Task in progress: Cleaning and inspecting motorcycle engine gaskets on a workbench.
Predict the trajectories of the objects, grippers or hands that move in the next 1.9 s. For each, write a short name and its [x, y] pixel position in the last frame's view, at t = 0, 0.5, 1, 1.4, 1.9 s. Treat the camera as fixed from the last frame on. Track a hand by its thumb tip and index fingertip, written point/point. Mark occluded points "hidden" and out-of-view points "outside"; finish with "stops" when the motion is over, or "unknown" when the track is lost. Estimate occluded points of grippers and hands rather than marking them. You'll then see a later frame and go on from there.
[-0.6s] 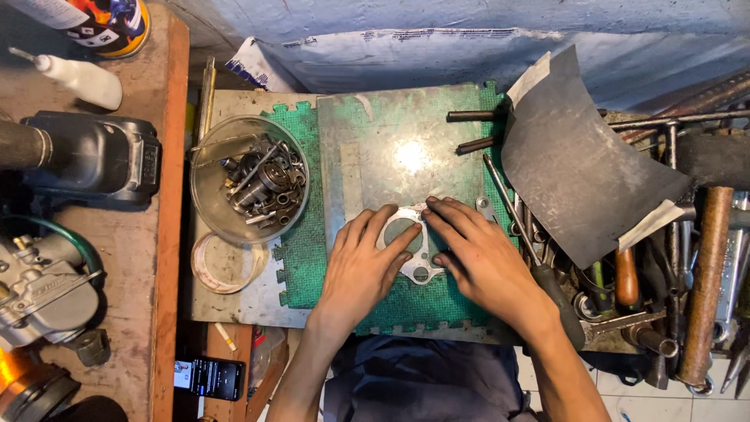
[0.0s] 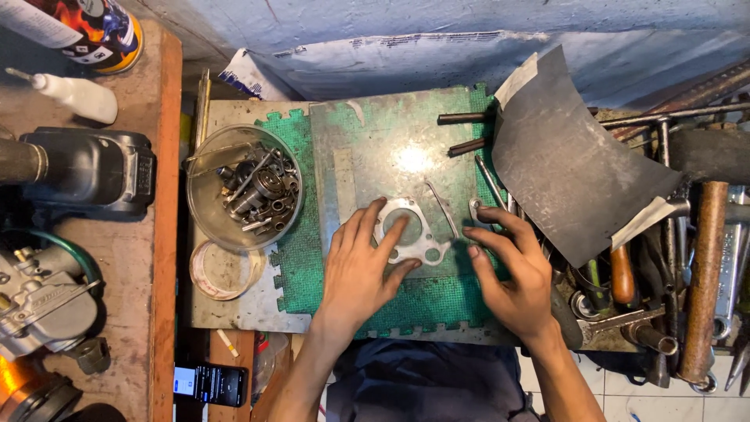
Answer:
silver metal engine gasket: [418, 227] [410, 203] [410, 202] [410, 203] [410, 217]
left hand: [416, 264]/[403, 215] [417, 239]/[391, 203] [417, 239]/[390, 202] [417, 239]/[390, 202] [401, 253]/[396, 213]
right hand: [474, 249]/[472, 230] [453, 252]/[454, 235] stops

